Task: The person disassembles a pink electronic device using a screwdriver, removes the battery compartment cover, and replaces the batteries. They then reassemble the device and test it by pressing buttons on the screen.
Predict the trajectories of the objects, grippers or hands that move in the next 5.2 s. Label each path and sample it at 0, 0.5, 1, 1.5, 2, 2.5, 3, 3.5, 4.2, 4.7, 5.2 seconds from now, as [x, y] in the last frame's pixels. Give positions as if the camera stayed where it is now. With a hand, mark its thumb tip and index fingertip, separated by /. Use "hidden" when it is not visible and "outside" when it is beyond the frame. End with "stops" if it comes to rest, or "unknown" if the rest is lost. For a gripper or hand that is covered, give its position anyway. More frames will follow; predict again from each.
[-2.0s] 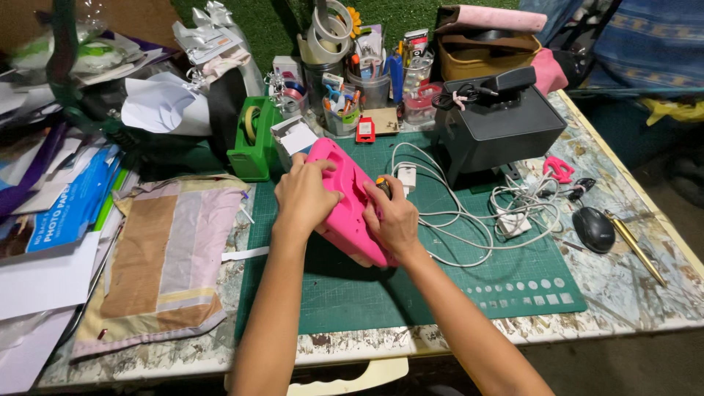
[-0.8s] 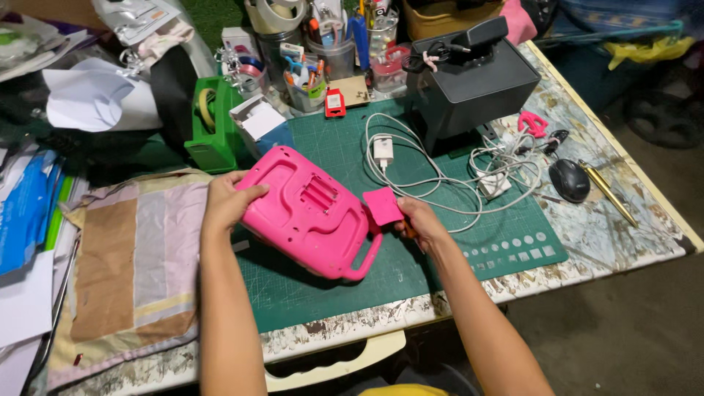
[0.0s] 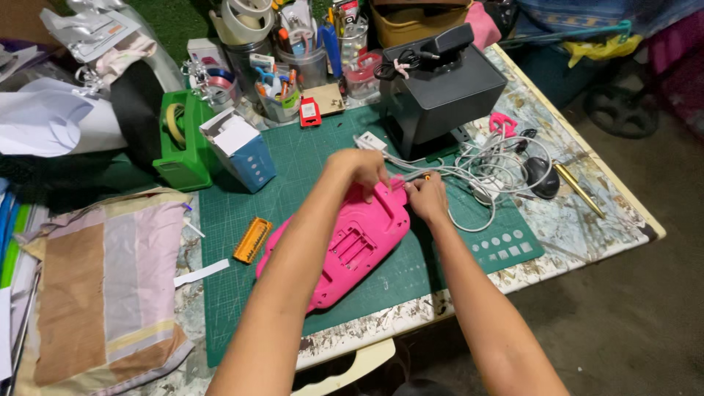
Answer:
pink toy laptop: [347, 244] [338, 237] stops
orange and black screwdriver: [427, 178] [432, 184] [426, 196] [419, 208] stops
orange AA battery: hidden hidden hidden hidden hidden hidden hidden hidden [318, 145] [327, 161] [362, 173]
left hand: [364, 199]/[386, 189] [382, 199]/[389, 190] [325, 290]/[322, 206] [343, 232]/[304, 181] [330, 180]/[295, 152] [319, 133]/[288, 104] [292, 102]/[289, 73] [289, 90]/[281, 81] [314, 149]/[299, 137] [317, 168]/[311, 163] [284, 176]/[296, 184]
right hand: [406, 186]/[410, 187] [408, 194]/[413, 192] [409, 196]/[412, 191] [352, 186]/[364, 154] [329, 192]/[335, 149] [320, 142]/[318, 103] [313, 142]/[322, 112] [315, 134]/[321, 107] [336, 145]/[328, 140] [343, 156]/[340, 160] [367, 171]/[371, 165]

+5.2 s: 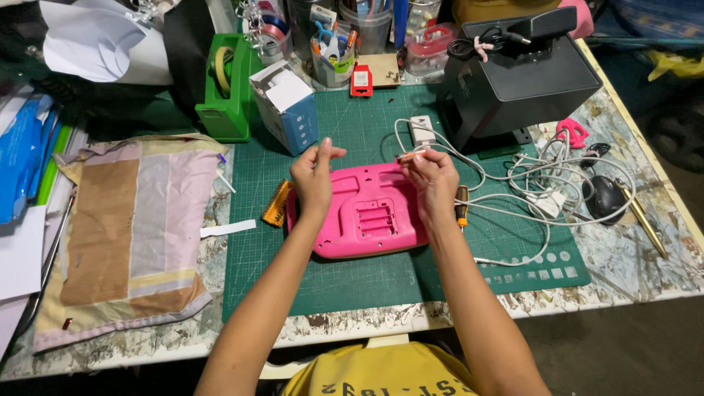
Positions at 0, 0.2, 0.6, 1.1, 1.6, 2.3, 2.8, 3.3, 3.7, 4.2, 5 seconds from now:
orange AA battery: [411, 156] [389, 189] [373, 210] [371, 209] [371, 211] [375, 216] stops
orange AA battery: hidden hidden hidden hidden hidden hidden hidden [349, 52] [360, 56] [390, 127] [397, 210]
left hand: [332, 143]/[341, 154] [343, 162]/[345, 175] [363, 183]/[362, 177] [361, 183]/[361, 167] [356, 182]/[363, 170] [359, 166]/[352, 157] [365, 163]/[343, 115] [366, 168]/[342, 117] [364, 169]/[343, 116] [369, 170]/[357, 160] [376, 201]/[371, 186]
right hand: [418, 156]/[424, 150] [398, 184]/[402, 181] [383, 205]/[390, 206] [382, 214]/[387, 208] [379, 230]/[384, 223] [383, 143]/[372, 135] [361, 65]/[363, 58] [350, 46]/[355, 55] [367, 41]/[364, 44] [397, 121]/[399, 112] [401, 212]/[404, 203]

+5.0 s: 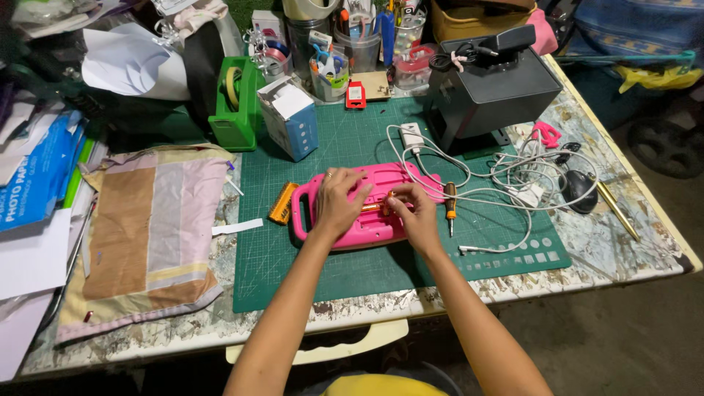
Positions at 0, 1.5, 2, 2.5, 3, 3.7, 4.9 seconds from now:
orange AA battery: [387, 200] [379, 216] [367, 215] stops
left hand: [368, 190]/[363, 178] [364, 224]/[369, 223] [385, 240]/[386, 221] [361, 182]/[356, 165] [336, 112]/[324, 82] [303, 65]/[299, 48] [327, 65]/[325, 42]
right hand: [390, 200]/[392, 192] [409, 219]/[416, 195] [408, 218]/[413, 197] [407, 197]/[404, 169] [383, 121]/[377, 88] [335, 83]/[326, 61] [348, 63]/[344, 60]

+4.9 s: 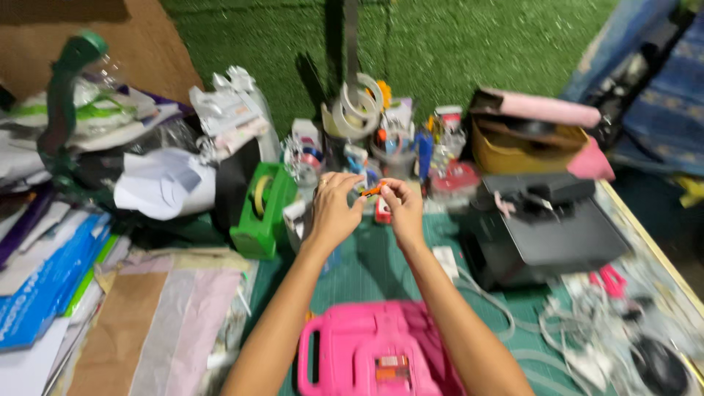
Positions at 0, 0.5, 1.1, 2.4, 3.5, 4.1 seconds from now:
pink toy laptop: [377, 352] [377, 352] [390, 340] [389, 336] stops
orange AA battery: [372, 190] [416, 318] [410, 388] [404, 382] [406, 395] [402, 395]
left hand: [362, 198]/[362, 176] [411, 338]/[416, 320] [376, 369]/[384, 358] [399, 394]/[386, 351] outside/[386, 352] [325, 347]/[307, 324]
right hand: [385, 189]/[382, 184] [428, 317]/[425, 305] [424, 392]/[432, 390] outside outside [413, 381]/[433, 348]

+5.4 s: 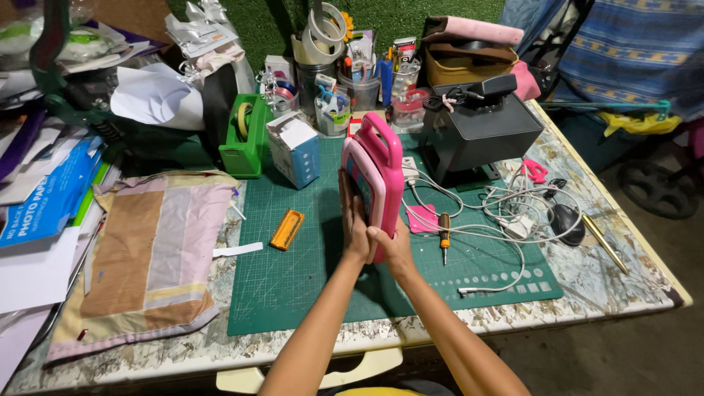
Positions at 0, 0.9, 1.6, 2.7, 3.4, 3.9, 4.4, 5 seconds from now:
pink toy laptop: [374, 187] [369, 220] [350, 234] [366, 237] [363, 245] stops
left hand: [355, 197]/[343, 173] [374, 223]/[353, 197] [386, 242]/[348, 203] [373, 251]/[359, 203] [364, 230]/[345, 206] stops
right hand: [373, 229]/[375, 208] [375, 245]/[363, 236] [345, 262]/[326, 271] [394, 219]/[407, 224] [368, 220]/[359, 200] [364, 227]/[356, 203] [365, 222]/[359, 201] [364, 227]/[360, 198]

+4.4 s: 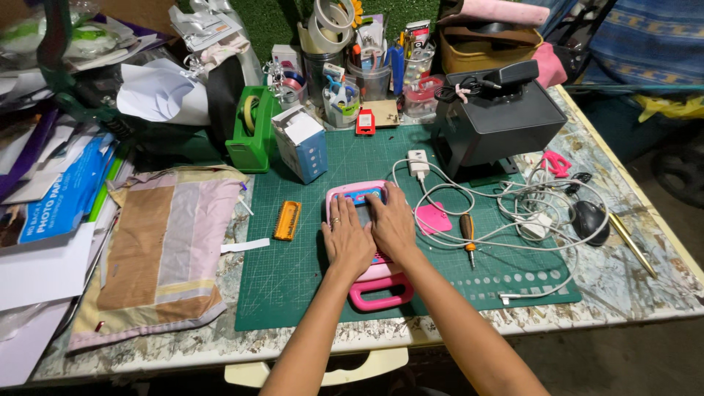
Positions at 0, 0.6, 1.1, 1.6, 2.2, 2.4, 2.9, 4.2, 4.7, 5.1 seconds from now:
right hand: [370, 216]/[365, 194] [369, 222]/[365, 192] [386, 211]/[375, 191] [410, 200]/[401, 186] [397, 204]/[385, 195] [389, 205]/[381, 196] [381, 212]/[368, 199] [372, 225]/[360, 198] stops

